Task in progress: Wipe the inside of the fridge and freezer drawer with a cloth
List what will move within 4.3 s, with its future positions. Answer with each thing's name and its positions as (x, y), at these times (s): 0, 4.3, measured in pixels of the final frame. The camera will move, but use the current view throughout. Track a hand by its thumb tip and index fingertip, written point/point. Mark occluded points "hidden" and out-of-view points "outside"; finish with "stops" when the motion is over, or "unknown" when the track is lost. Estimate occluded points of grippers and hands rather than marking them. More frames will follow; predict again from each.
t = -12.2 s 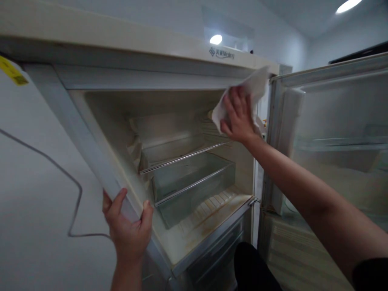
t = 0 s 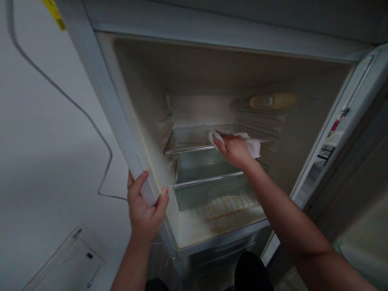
white cleaning cloth: (239, 143) (186, 167)
right hand: (216, 141)/(219, 142) (190, 145)/(184, 153)

